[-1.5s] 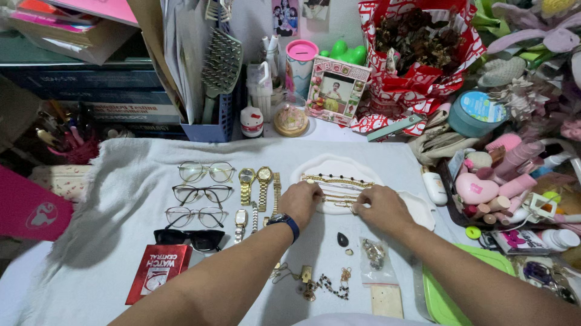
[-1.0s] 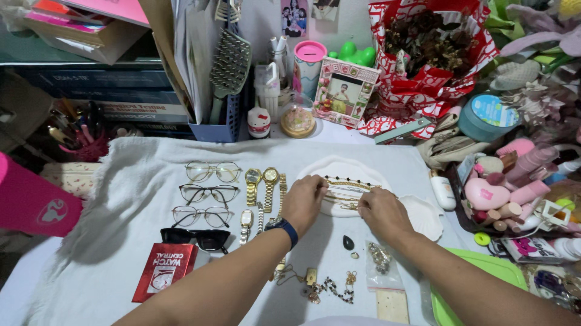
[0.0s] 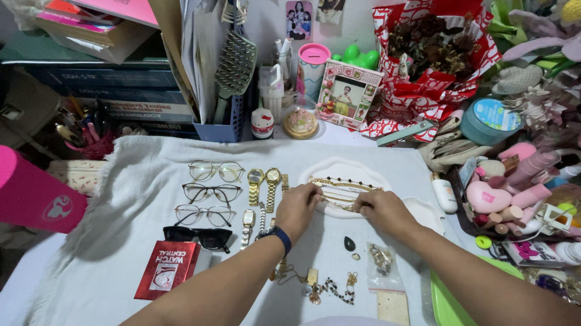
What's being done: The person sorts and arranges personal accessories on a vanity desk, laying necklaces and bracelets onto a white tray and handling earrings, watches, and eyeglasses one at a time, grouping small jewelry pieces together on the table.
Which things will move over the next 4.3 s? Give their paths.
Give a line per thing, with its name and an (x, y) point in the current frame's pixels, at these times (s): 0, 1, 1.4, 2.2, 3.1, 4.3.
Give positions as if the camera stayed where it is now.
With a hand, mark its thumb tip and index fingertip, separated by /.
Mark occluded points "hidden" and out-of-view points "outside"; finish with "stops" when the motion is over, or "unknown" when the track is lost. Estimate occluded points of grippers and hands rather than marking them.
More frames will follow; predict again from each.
gold chain bracelet: (340, 202) (349, 204) (349, 205) (325, 197) stops
left hand: (319, 196)/(318, 195) (325, 199)/(325, 196) (321, 201)/(322, 200) (301, 225)/(303, 221) (305, 229)/(309, 224) (290, 238)/(296, 229)
right hand: (363, 211)/(358, 208) (373, 210)/(369, 205) (375, 210)/(371, 206) (332, 204)/(331, 200) stops

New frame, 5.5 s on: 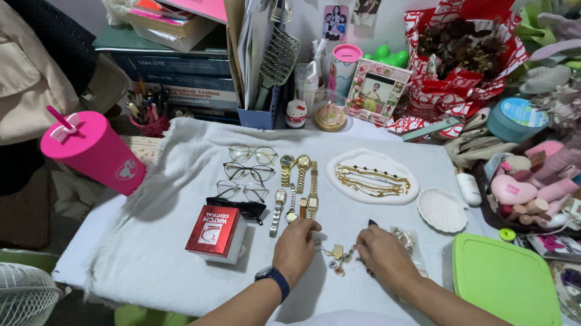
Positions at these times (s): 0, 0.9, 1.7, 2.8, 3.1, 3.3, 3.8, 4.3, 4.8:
black and silver beaded bracelet: (367, 268) (357, 225) (360, 210) (365, 202) (369, 190) (372, 183) (377, 175) stops
left hand: (309, 232)/(315, 230) (355, 237)/(355, 214) (347, 209)/(352, 214) (334, 198)/(338, 196) (337, 185)/(340, 184) (339, 178)/(342, 176) (345, 168)/(345, 165) (346, 162)/(347, 159) (342, 168)/(347, 164)
right hand: (362, 247)/(362, 247) (366, 215)/(361, 214) (375, 214)/(369, 205) (394, 204)/(389, 201) (399, 194)/(395, 191) (407, 190)/(402, 187) (408, 184)/(408, 181) (406, 180)/(406, 177) (405, 186)/(404, 183)

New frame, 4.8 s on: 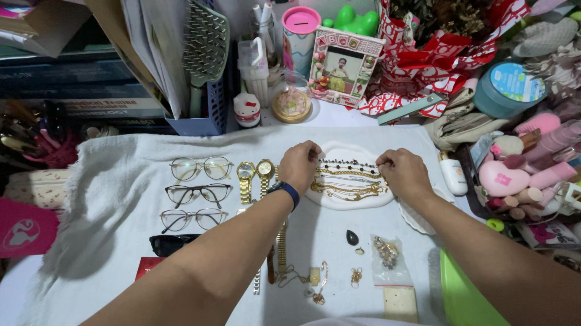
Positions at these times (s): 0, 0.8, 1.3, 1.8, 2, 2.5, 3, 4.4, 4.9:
thin rose-gold charm bracelet: (320, 293) (320, 293) (320, 293) (320, 293) (320, 293) (317, 289) (319, 279) (331, 210) (335, 209)
left hand: (312, 157)/(317, 151) (308, 169)/(318, 161) (306, 169)/(314, 162) (310, 212)/(302, 224) (301, 215)/(299, 219) (290, 227)/(296, 218) (315, 252)/(319, 239) (324, 210)/(327, 215) (330, 211)/(328, 219)
right hand: (382, 168)/(380, 163) (382, 170)/(378, 166) (380, 170)/(376, 166) (346, 227)/(345, 221) (333, 256)/(328, 250) (330, 271)/(325, 261) (328, 256)/(331, 252) (346, 197)/(339, 194) (347, 200)/(340, 195)

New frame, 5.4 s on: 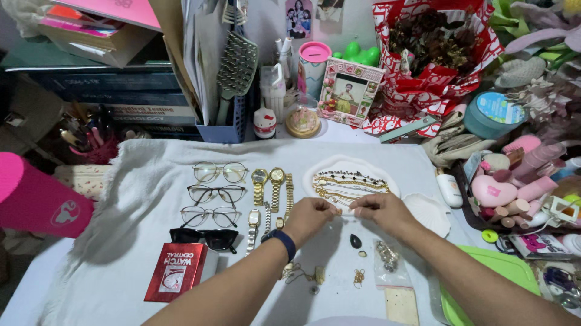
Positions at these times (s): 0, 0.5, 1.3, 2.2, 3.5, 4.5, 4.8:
thin rose-gold charm bracelet: (346, 215) (350, 199) (349, 171) (350, 171) (347, 167) stops
left hand: (335, 211)/(335, 213) (332, 198)/(330, 199) (331, 169)/(329, 170) (329, 173)/(331, 173) (313, 236)/(312, 234) (286, 252)/(291, 236) (289, 255)/(293, 239)
right hand: (357, 213)/(353, 209) (368, 199)/(369, 198) (366, 174)/(369, 175) (374, 179)/(373, 172) (383, 195)/(375, 190) (324, 270)/(318, 262) (326, 278)/(320, 265)

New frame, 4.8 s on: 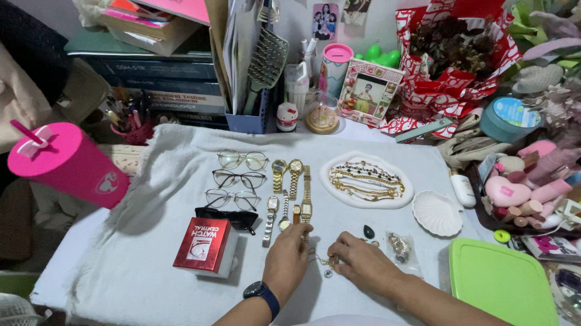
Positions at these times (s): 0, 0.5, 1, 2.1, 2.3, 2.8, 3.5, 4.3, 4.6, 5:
thin gold necklace: (318, 259) (325, 258) (335, 251) (334, 223) (338, 223) (343, 216) (360, 221) (359, 210) (365, 209) (367, 203)
rectangular gold pendant: (333, 262) (346, 249) (348, 254) stops
left hand: (303, 244)/(307, 229) (313, 255)/(327, 244) (320, 255)/(329, 249) (336, 215)/(335, 208) (337, 216)/(336, 207) (338, 203)/(346, 209) (348, 211)/(354, 224) (329, 191)/(349, 208) (341, 205)/(351, 209) (346, 214)/(349, 211)
right hand: (337, 269)/(331, 257) (349, 250)/(349, 247) (350, 251)/(350, 250) (341, 231)/(337, 229) (342, 232)/(340, 233) (349, 214)/(343, 218) (368, 221)/(365, 217) (368, 204)/(366, 206) (375, 201)/(372, 203) (383, 194)/(381, 196)

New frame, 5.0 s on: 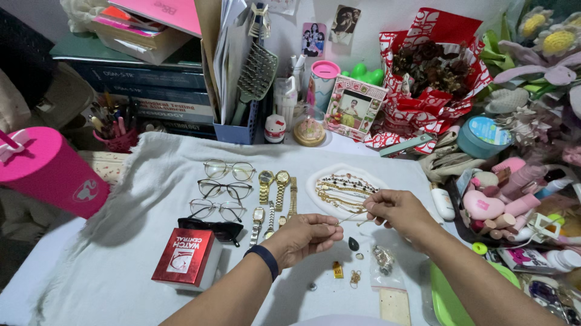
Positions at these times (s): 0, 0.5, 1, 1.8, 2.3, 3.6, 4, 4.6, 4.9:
thin gold necklace: (353, 216) (357, 215) (351, 203) (345, 194) (341, 203) (343, 202) (342, 198) (358, 198) (355, 205)
left hand: (332, 227)/(335, 223) (333, 224)/(341, 222) (345, 211)/(344, 208) (301, 198)/(306, 204) (308, 182)/(321, 188) (342, 199)/(352, 189) (340, 200)/(337, 201) (330, 213)/(336, 223) (323, 209)/(331, 220)
right hand: (369, 207)/(366, 209) (370, 204)/(367, 205) (365, 192)/(357, 193) (402, 171)/(387, 169) (371, 206)/(362, 205) (343, 196)/(339, 201) (348, 186)/(342, 193) (379, 161)/(374, 168) (382, 167)/(376, 170)

